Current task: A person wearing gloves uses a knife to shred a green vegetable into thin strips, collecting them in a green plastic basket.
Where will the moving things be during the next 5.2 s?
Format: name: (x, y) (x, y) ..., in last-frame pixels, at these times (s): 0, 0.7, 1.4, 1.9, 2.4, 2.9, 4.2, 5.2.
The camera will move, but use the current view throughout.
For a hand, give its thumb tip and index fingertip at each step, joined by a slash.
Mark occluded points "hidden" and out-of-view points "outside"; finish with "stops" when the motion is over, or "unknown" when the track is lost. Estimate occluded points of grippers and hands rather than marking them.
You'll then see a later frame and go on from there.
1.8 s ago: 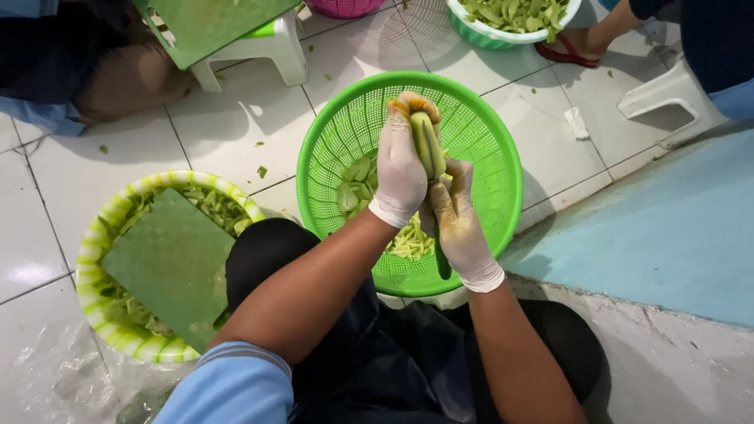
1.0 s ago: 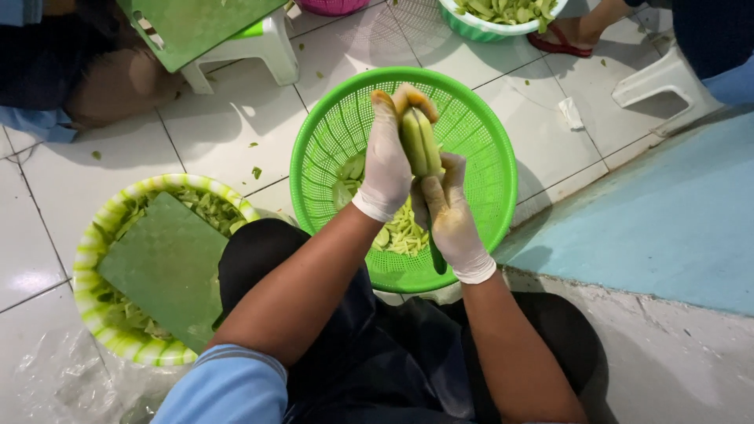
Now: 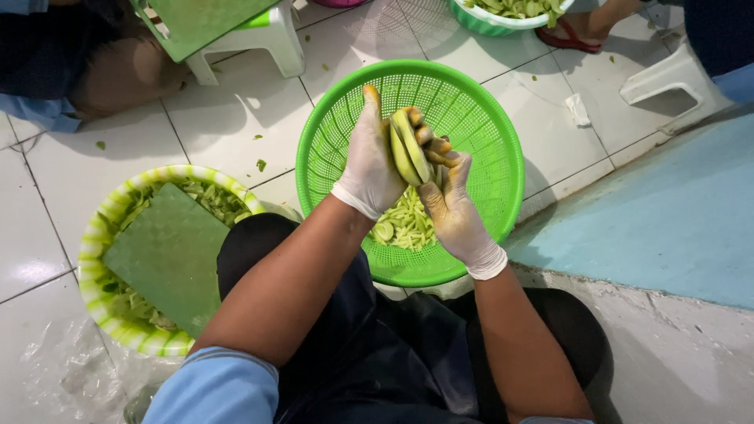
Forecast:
green-handled knife: (434, 183) (424, 193) (421, 188) (417, 183) (425, 196) stops
peeled pale green vegetable: (409, 146) (398, 123) (401, 133) (401, 137) (419, 140) (425, 140) (407, 134) (399, 129)
left hand: (360, 84)/(418, 120) (346, 73)/(402, 92) (344, 79)/(403, 105) (335, 93)/(401, 108) (356, 104)/(428, 102) (383, 123)/(430, 85) (393, 81)/(401, 105) (341, 81)/(393, 100)
right hand: (422, 181)/(427, 158) (425, 191)/(419, 139) (417, 190)/(418, 153) (417, 188)/(417, 157) (426, 185)/(428, 155) (428, 182)/(432, 162) (423, 192)/(417, 150) (430, 188)/(418, 151)

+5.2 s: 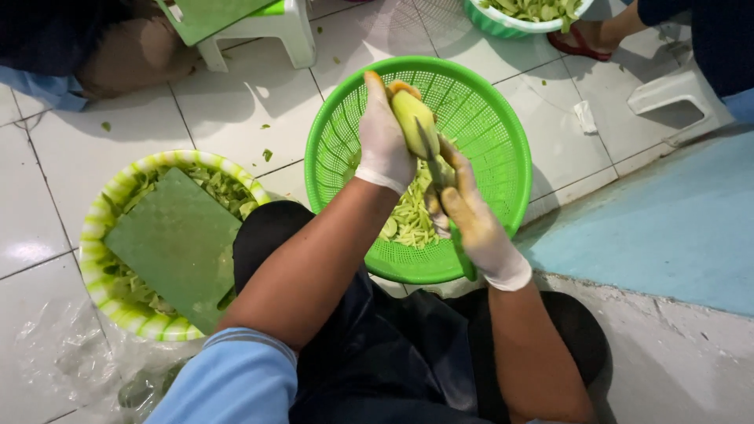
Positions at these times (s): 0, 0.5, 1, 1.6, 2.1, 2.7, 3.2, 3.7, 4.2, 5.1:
green-handled knife: (442, 192) (496, 172) (458, 187) (455, 192) (456, 192) (457, 195) stops
peeled pale green vegetable: (416, 124) (464, 138) (425, 125) (440, 132) (451, 136) (439, 130) (439, 123) (438, 124) (438, 124) (447, 129)
left hand: (361, 73)/(412, 94) (412, 95)/(452, 92) (404, 85)/(446, 107) (424, 79)/(449, 117) (434, 90)/(463, 114) (409, 84)/(444, 109) (411, 82)/(444, 103) (407, 79)/(446, 105) (410, 86)/(440, 102) (414, 90)/(454, 114)
right hand: (449, 183)/(436, 147) (474, 164)/(495, 136) (479, 171)/(439, 169) (460, 183)/(452, 146) (466, 186)/(453, 153) (473, 189)/(451, 154) (471, 184)/(456, 141) (466, 185)/(451, 140) (463, 192)/(449, 138) (465, 188)/(450, 145)

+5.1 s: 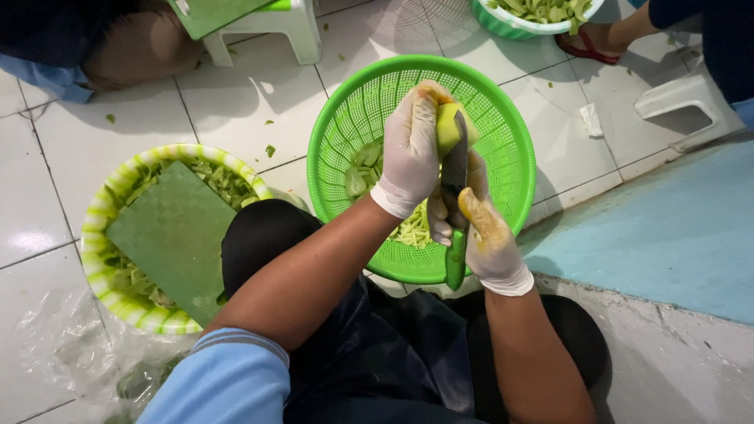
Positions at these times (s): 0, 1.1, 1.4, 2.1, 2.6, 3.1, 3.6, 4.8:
green-handled knife: (456, 199) (481, 191) (462, 187) (463, 164) (445, 189) (448, 187) (462, 186) (452, 194)
peeled pale green vegetable: (450, 128) (454, 124) (449, 122) (448, 148) (434, 128) (436, 136) (436, 142) (435, 132)
left hand: (417, 88)/(458, 113) (448, 92)/(446, 100) (436, 89)/(445, 101) (450, 121)/(452, 129) (427, 99)/(433, 105) (429, 107)/(435, 113) (435, 111)/(443, 121) (427, 104)/(429, 113)
right hand: (467, 189)/(453, 145) (479, 174)/(481, 130) (451, 181)/(477, 129) (459, 164)/(462, 129) (443, 186)/(451, 143) (449, 182)/(455, 141) (462, 181)/(462, 144) (450, 193)/(454, 148)

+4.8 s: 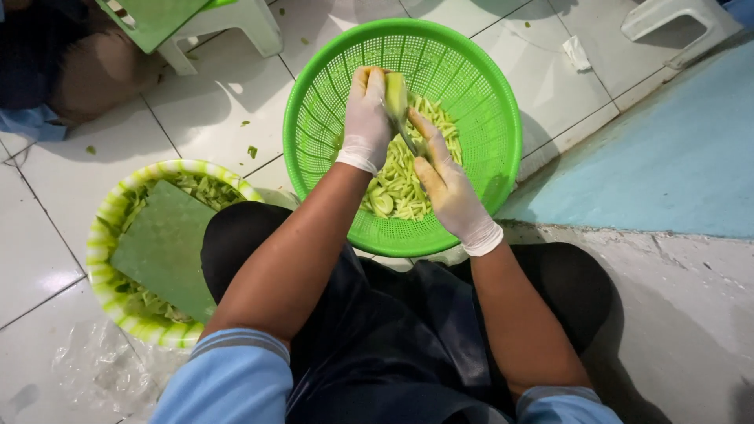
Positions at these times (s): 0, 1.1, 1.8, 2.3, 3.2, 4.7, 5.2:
green-handled knife: (419, 159) (425, 157) (447, 157) (427, 153) (431, 138) (437, 134) (417, 155)
peeled pale green vegetable: (396, 99) (400, 103) (406, 113) (405, 98) (415, 123) (416, 119) (396, 96)
left hand: (381, 71)/(386, 80) (380, 75)/(391, 82) (399, 91)/(412, 91) (398, 77)/(409, 74) (413, 100)/(428, 98) (412, 89)/(424, 102) (382, 65)/(401, 61)
right hand: (417, 159)/(413, 111) (423, 148)/(419, 104) (445, 135)/(444, 100) (424, 154)/(418, 107) (430, 138)/(429, 99) (431, 133)/(427, 96) (415, 155)/(415, 109)

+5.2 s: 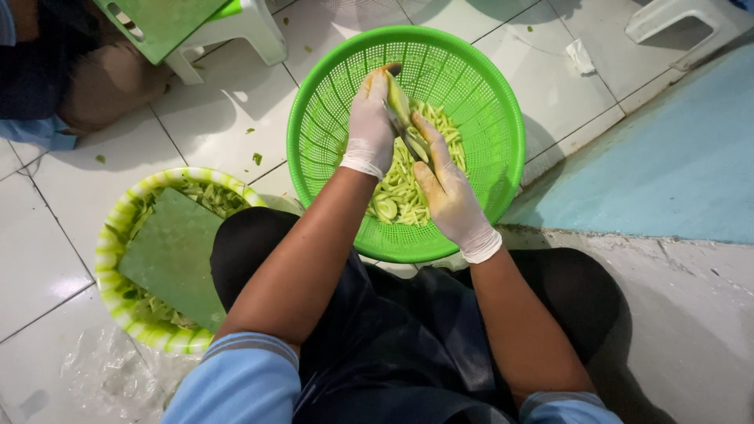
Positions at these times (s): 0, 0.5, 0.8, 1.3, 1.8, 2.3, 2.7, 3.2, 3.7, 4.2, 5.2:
green-handled knife: (418, 161) (423, 149) (439, 160) (427, 150) (450, 158) (446, 169) (419, 159) (414, 158) (416, 155) (435, 166) (451, 166)
peeled pale green vegetable: (398, 102) (414, 122) (408, 114) (414, 111) (417, 117) (393, 98) (394, 98) (391, 98) (391, 95) (402, 96) (410, 118)
left hand: (383, 72)/(402, 68) (405, 95)/(427, 94) (401, 82)/(417, 83) (401, 83)/(423, 78) (419, 87)/(431, 88) (374, 72)/(398, 66) (375, 63)/(396, 71) (387, 62)/(392, 61) (372, 66)/(396, 63) (400, 76)/(404, 68) (417, 134)/(423, 103)
right hand: (416, 162)/(416, 115) (423, 148)/(422, 106) (436, 144)/(433, 109) (423, 147)/(423, 104) (450, 130)/(444, 100) (443, 142)/(454, 99) (414, 158)/(416, 110) (412, 160)/(412, 113) (415, 157)/(414, 112) (434, 147)/(421, 114) (433, 174)/(430, 110)

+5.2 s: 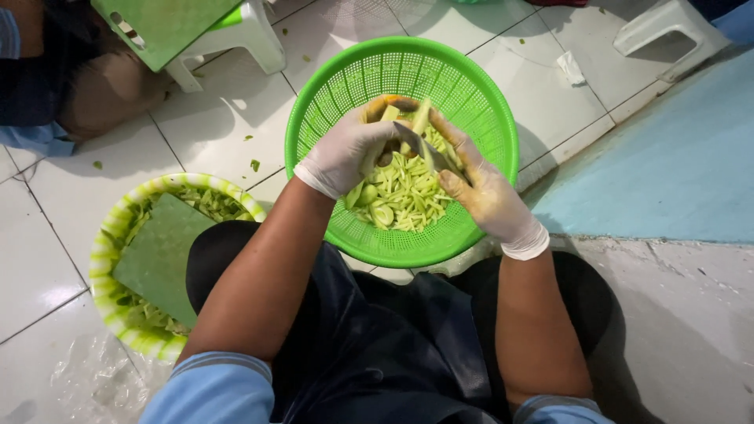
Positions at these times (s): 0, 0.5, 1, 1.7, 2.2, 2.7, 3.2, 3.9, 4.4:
green-handled knife: (448, 170) (432, 156) (437, 148) (429, 154) (437, 144) (429, 155) (436, 147) (429, 153) (432, 147)
peeled pale green vegetable: (408, 124) (402, 113) (411, 123) (399, 109) (410, 127) (398, 112) (405, 120) (400, 118) (409, 132)
left hand: (414, 139)/(420, 110) (407, 111)/(404, 90) (421, 123)/(425, 100) (400, 107)/(411, 84) (418, 123)/(424, 106) (403, 112)/(415, 92) (423, 117)/(416, 96) (420, 112)/(411, 92) (434, 131)/(425, 115)
right hand: (430, 177)/(427, 115) (429, 157)/(426, 106) (431, 150)/(432, 107) (425, 156)/(424, 109) (437, 142)/(435, 110) (423, 157)/(422, 110) (433, 153)/(432, 118) (423, 154)/(418, 114) (428, 150)/(430, 120)

